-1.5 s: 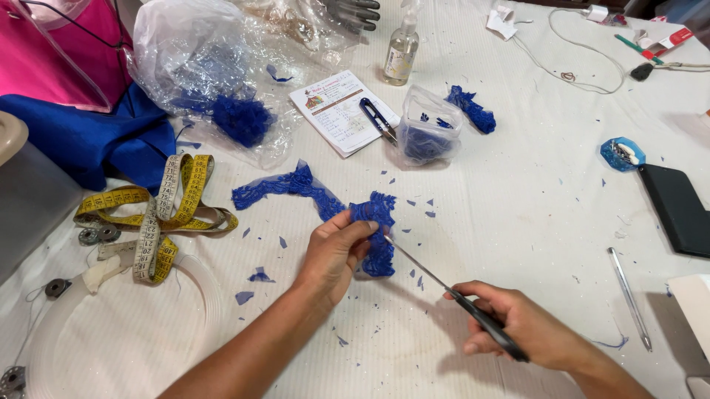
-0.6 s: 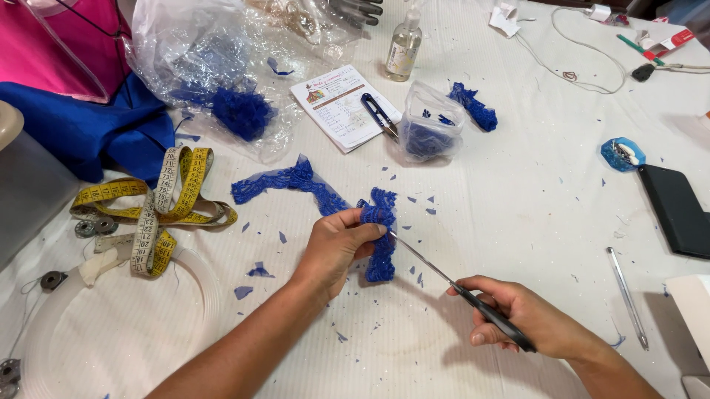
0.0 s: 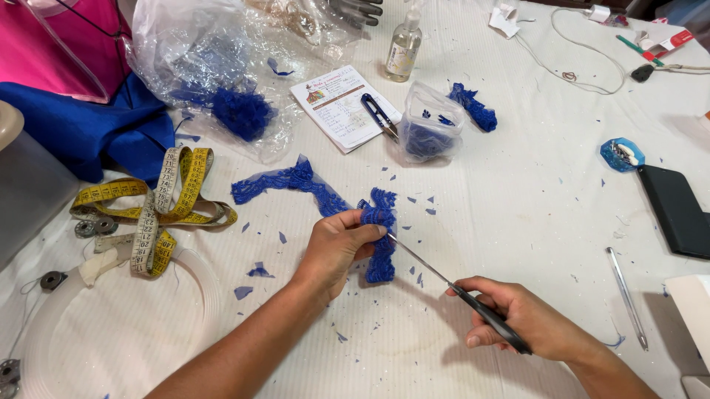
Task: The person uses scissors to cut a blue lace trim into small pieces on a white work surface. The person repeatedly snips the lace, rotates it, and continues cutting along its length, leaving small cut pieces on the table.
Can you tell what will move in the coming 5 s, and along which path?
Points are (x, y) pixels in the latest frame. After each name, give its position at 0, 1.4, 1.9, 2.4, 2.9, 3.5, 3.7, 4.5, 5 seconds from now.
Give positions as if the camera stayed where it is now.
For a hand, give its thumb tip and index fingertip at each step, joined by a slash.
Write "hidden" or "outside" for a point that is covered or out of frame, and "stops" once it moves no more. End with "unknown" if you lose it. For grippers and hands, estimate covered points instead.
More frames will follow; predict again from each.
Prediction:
black-handled scissors: (461, 293) (462, 296) (456, 295) (453, 295) (452, 293) (426, 264) stops
long blue lace trim: (357, 213) (356, 213) (355, 212) (355, 212) (356, 206) (368, 201) stops
left hand: (385, 230)/(383, 222) (384, 229)/(381, 219) (384, 227)/(379, 217) (383, 226)/(379, 216) (377, 218)/(369, 208) (393, 215)/(372, 200) stops
right hand: (463, 341)/(446, 293) (464, 342)/(445, 300) (456, 339)/(439, 299) (452, 340)/(438, 299) (452, 334)/(435, 300) (416, 296)/(406, 271) (412, 291)/(404, 265) (413, 293)/(403, 267) (415, 296)/(406, 269)

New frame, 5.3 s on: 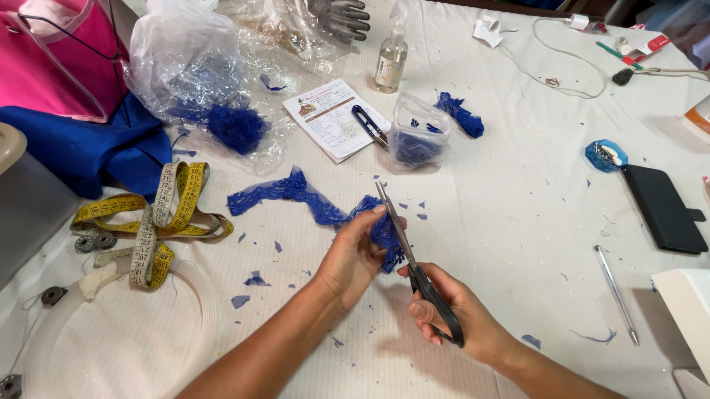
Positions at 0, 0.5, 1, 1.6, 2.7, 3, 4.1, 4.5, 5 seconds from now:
black-handled scissors: (415, 267) (416, 265) (416, 265) (414, 263) (446, 249) (461, 292) (455, 299) (455, 299) (458, 313)
long blue lace trim: (358, 209) (355, 198) (354, 200) (356, 202) (353, 197) (356, 204) (360, 208) (359, 207) (359, 242)
left hand: (383, 208)/(388, 218) (387, 216)/(380, 192) (385, 217)/(375, 208) (387, 220)/(376, 209) (378, 212)/(370, 202) (377, 223)/(376, 210) (377, 232)/(376, 220) (377, 232)/(377, 219) (371, 269)/(377, 260)
right hand: (409, 302)/(399, 277) (410, 302)/(401, 276) (411, 299)/(400, 275) (408, 299)/(399, 275) (446, 289)/(426, 259) (462, 332)/(443, 295) (458, 339)/(438, 305) (456, 340)/(439, 306) (475, 356)/(445, 324)

